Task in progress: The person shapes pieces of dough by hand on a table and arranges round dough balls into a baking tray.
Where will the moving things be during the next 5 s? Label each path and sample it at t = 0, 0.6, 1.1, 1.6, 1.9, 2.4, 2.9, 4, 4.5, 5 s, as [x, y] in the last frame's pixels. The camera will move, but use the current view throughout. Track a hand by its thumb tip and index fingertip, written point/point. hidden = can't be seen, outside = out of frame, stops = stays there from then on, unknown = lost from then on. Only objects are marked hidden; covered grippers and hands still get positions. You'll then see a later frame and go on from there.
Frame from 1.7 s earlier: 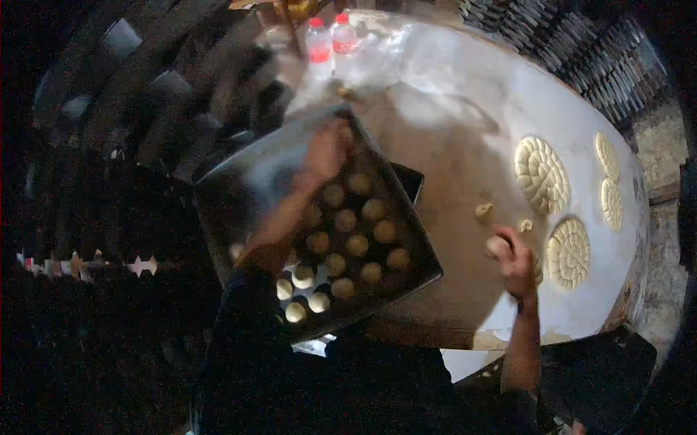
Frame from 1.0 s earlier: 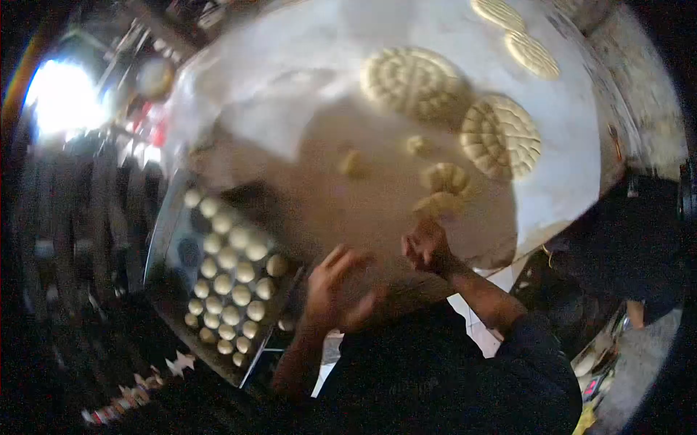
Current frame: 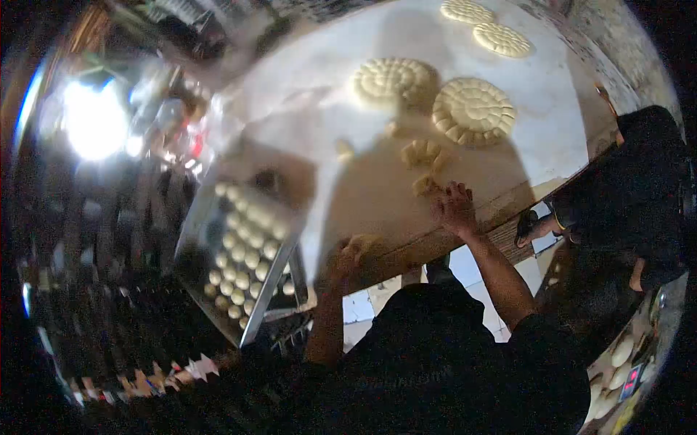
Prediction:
dough ball: [451, 207] [461, 201] [459, 226] [474, 218] [459, 176] [384, 162] [267, 207] hidden hidden hidden
dough ball: [360, 245] [338, 259] [386, 245] [378, 244] [357, 202] [213, 210] [224, 211] stops
dough ball: [423, 186] [423, 186] [423, 186] [423, 186] [423, 186] [423, 186] [423, 186] [327, 241] [335, 256] [377, 226]
dough ball: hidden hidden hidden hidden hidden hidden hidden [433, 175] [441, 231] [446, 207]
left hand: [364, 241]/[359, 238] [346, 251]/[341, 246] [388, 229]/[384, 220] [384, 229]/[383, 221] [359, 200]/[359, 196] [223, 213]/[217, 202] [186, 207]/[174, 200] [337, 229]/[339, 231] [352, 250]/[348, 245] [392, 226]/[381, 214]
right hand: [435, 201]/[435, 194] [458, 195]/[462, 192] [451, 209]/[449, 198] [455, 205]/[459, 195] [445, 169]/[452, 166] [363, 161]/[367, 164] [226, 202]/[225, 194] [421, 178]/[436, 171] [435, 232]/[435, 225] [435, 206]/[436, 195]

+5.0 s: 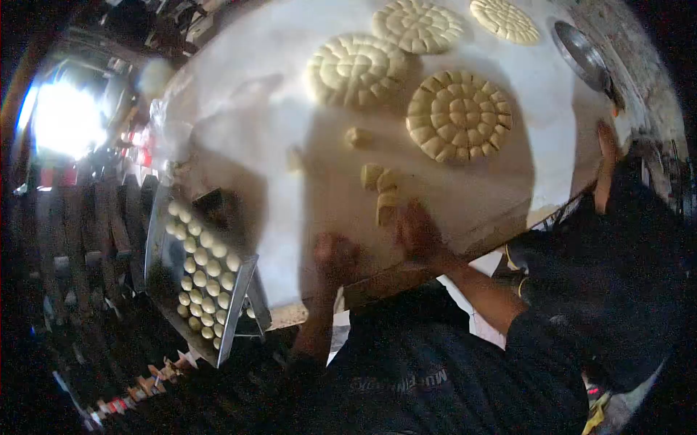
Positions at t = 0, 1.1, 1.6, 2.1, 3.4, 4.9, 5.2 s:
dough ball: [334, 254] [296, 300] [182, 271] [180, 256] stops
dough ball: [414, 231] [446, 229] [169, 261] [176, 272] stops
dough ball: [386, 212] [386, 212] [386, 212] [382, 203] [273, 346] [331, 277] [319, 225]
dough ball: [372, 176] [372, 176] [372, 176] [372, 176] [332, 287] [412, 241] [380, 210]
left hand: [350, 256]/[339, 242] [306, 296]/[305, 281] [184, 267]/[180, 263] [256, 324]/[238, 297] [258, 358]/[257, 345] [339, 264]/[335, 256] [324, 226]/[319, 221]
right hand: [401, 233]/[403, 218] [429, 223]/[431, 216] [165, 276]/[157, 265] [357, 203]/[363, 198] [298, 304]/[303, 287] [391, 250]/[382, 236] [365, 209]/[368, 198]

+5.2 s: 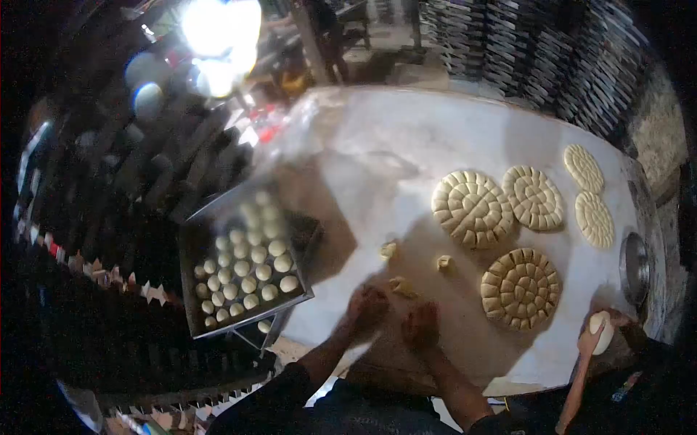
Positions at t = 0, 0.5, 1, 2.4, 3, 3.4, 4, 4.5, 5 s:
dough ball: [370, 304] [360, 306] [214, 225] [234, 219] stops
dough ball: [420, 323] [420, 325] [316, 259] hidden [221, 225] stops
dough piece: [389, 250] [389, 250] [344, 250] [463, 353] [450, 308] [456, 308] [407, 290] [225, 251] hidden
dough piece: [403, 287] [403, 287] hidden [332, 322] [352, 296] [322, 307] [200, 271] hidden hidden
left hand: [378, 310]/[376, 303] [351, 307]/[350, 298] [218, 237]/[221, 222] [350, 327]/[350, 316] [362, 298]/[358, 295] [323, 296]/[330, 293] [206, 284]/[210, 267] [203, 257]/[202, 242] [362, 248]/[387, 231]
right hand: [416, 317]/[422, 311] [407, 319]/[411, 314] [295, 258]/[304, 248] [447, 348]/[454, 338] [430, 311]/[436, 303] [433, 304]/[442, 299] [390, 281]/[390, 282] [215, 256]/[210, 247] [441, 281]/[454, 267]

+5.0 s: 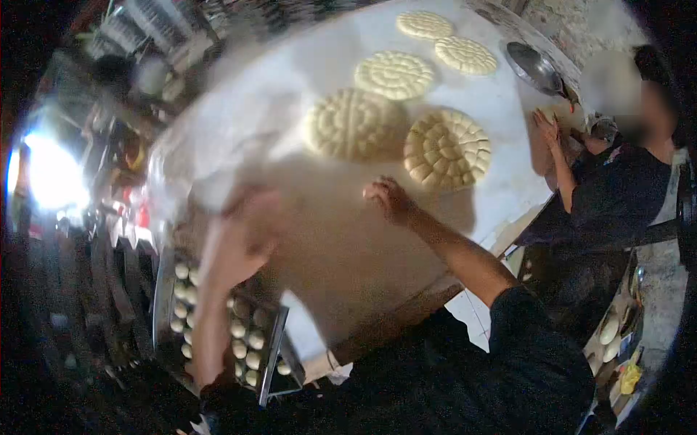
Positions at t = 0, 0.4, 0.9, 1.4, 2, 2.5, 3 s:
small dough piece: [374, 192] [452, 234] [450, 232] [448, 252] [392, 231] [382, 221] [340, 237]
dough piece: hidden [410, 166] [320, 270] [316, 320] [328, 265] [322, 263] [204, 364]
left hand: [273, 232]/[278, 198] [427, 160]/[411, 161] [330, 254]/[327, 250] [324, 308]/[315, 302] [342, 261]/[336, 260] [323, 262]/[319, 258] [214, 370]/[203, 357]
right hand: [373, 200]/[373, 179] [448, 235]/[448, 224] [439, 231]/[444, 224] [430, 257]/[432, 249] [384, 242]/[383, 233] [363, 226]/[369, 221] [319, 234]/[326, 237]

